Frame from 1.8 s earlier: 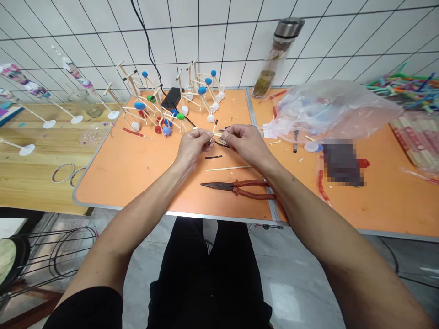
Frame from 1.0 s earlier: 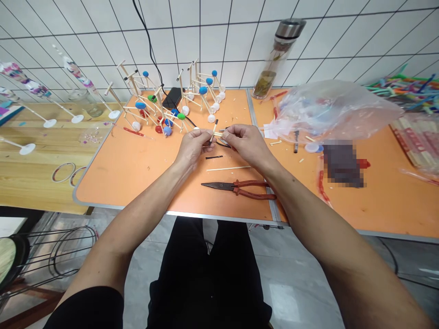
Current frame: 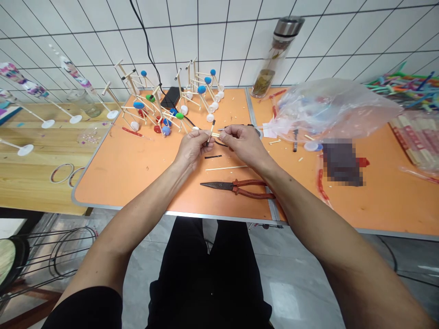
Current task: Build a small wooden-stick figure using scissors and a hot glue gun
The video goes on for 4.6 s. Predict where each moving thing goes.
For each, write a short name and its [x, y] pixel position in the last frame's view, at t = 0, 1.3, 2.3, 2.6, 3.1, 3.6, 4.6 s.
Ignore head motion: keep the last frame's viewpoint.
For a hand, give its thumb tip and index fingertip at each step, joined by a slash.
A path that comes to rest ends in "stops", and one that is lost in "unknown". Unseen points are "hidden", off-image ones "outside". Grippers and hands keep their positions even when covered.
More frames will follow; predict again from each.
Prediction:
small T-shaped wooden stick assembly: [213, 133] [216, 127] [213, 129] [226, 113] [217, 117] [200, 122] [209, 126]
left hand: [215, 129]/[209, 136] [207, 120]/[203, 127] [221, 122]/[216, 134] [215, 122]/[208, 135] [227, 130]/[225, 126] [210, 117]/[210, 122] [219, 126]/[214, 131]
right hand: [218, 135]/[224, 142] [222, 127]/[226, 135] [217, 130]/[225, 139] [226, 114]/[232, 127] [223, 121]/[222, 132] [223, 128]/[223, 130] [264, 97]/[263, 102]

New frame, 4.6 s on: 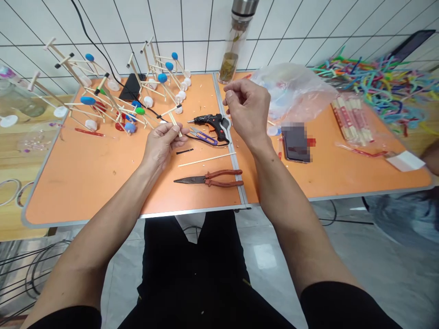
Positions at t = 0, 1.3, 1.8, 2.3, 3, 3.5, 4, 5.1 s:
long thin wooden stick: [207, 160] [207, 160] [207, 160] [207, 160] [207, 160] [207, 160] [192, 165] [219, 112]
left hand: [184, 121]/[180, 127] [187, 125]/[183, 128] [186, 123]/[182, 131] [189, 124]/[183, 131] [186, 130]/[183, 130] [187, 128]/[185, 130] [183, 124]/[181, 130] [185, 124]/[180, 128]
right hand: [224, 88]/[224, 93] [212, 106]/[212, 107] [218, 112]/[208, 112] [211, 118]/[205, 118] [201, 137]/[200, 142] [206, 156]/[205, 161] [203, 158]/[204, 163] [217, 100]/[225, 104]

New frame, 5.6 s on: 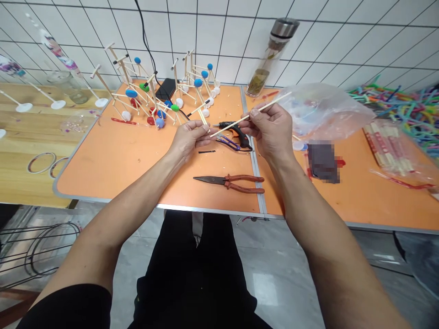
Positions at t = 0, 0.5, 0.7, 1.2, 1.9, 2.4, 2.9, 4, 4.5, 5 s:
long thin wooden stick: [250, 115] [245, 118] [243, 119] [241, 120] [245, 119] [244, 120] [240, 121] [256, 114] [257, 115] [248, 118]
right hand: [247, 108]/[254, 112] [242, 113]/[252, 114] [237, 119]/[251, 116] [237, 117]/[247, 117] [235, 114]/[248, 116] [233, 115]/[246, 117] [233, 116]/[245, 119] [251, 106]/[256, 112] [246, 107]/[253, 114] [238, 112]/[245, 118]

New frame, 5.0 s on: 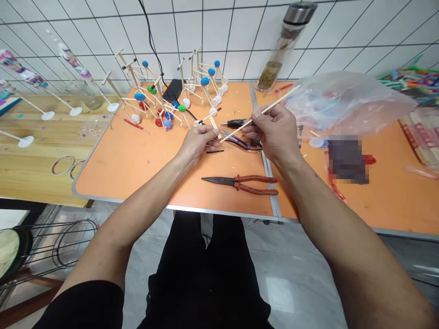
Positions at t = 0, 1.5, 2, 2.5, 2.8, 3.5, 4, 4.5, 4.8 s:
small T-shaped wooden stick assembly: [213, 123] [213, 120] [214, 120] [214, 120] [214, 120] [214, 118] [208, 111] [210, 115] [211, 115]
long thin wooden stick: [260, 114] [258, 116] [258, 116] [258, 115] [257, 116] [242, 135] [227, 162] [222, 166] [222, 166]
left hand: [223, 129]/[217, 134] [224, 126]/[219, 132] [225, 127]/[219, 133] [225, 130]/[219, 133] [224, 133]/[219, 131] [222, 126]/[218, 129] [217, 116]/[212, 122] [217, 118]/[212, 124] [217, 119]/[213, 123]
right hand: [248, 108]/[256, 114] [242, 114]/[253, 116] [243, 113]/[254, 115] [244, 113]/[254, 116] [244, 112]/[255, 115] [236, 136]/[235, 136] [233, 151]/[230, 153] [251, 132]/[252, 129] [248, 138]/[251, 136]

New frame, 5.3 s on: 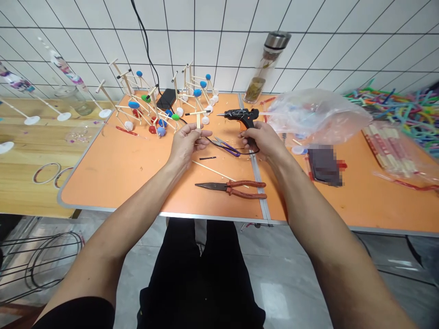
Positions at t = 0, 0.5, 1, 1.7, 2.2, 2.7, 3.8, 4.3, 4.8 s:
black hot glue gun: [244, 116] [251, 107] [235, 115] [228, 121] [227, 122] stops
right hand: [240, 137]/[246, 132] [251, 103]/[250, 124] [233, 125]/[234, 127] [229, 131]/[231, 128] [230, 132]/[230, 129] [230, 133]/[230, 128] stops

